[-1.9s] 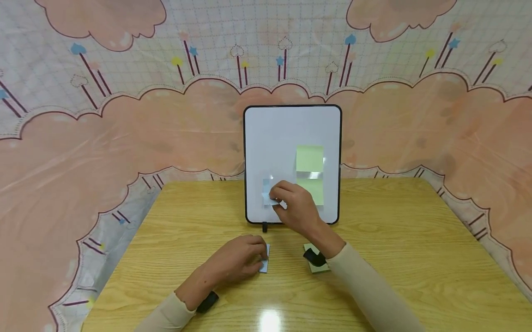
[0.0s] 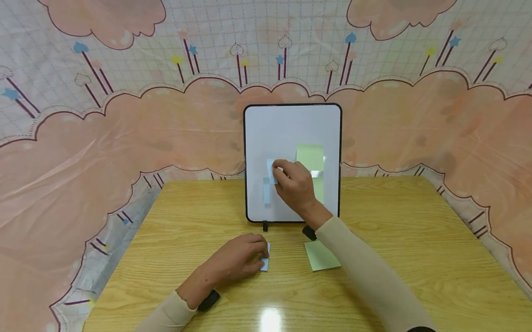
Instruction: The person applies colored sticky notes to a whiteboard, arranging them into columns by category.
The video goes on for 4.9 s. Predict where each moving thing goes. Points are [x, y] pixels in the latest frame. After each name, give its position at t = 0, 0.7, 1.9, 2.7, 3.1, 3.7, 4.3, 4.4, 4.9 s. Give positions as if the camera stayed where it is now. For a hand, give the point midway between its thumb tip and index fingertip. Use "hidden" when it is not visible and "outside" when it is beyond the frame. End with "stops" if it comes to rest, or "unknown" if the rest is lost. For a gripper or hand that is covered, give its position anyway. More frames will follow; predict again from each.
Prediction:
right hand: [271, 171] [267, 164] [266, 160] [267, 162] [268, 163] [266, 165] [266, 167] stops

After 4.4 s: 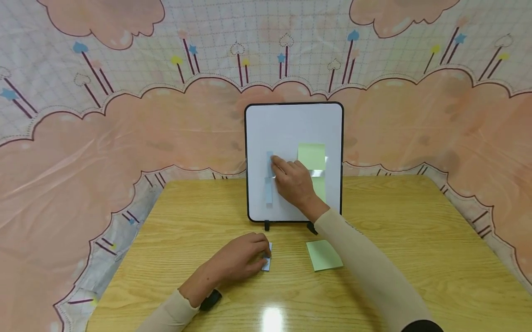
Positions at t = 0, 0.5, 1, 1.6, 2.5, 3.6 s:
left hand: [263, 258] [264, 254] [263, 233] [263, 198] [269, 175] [269, 169]

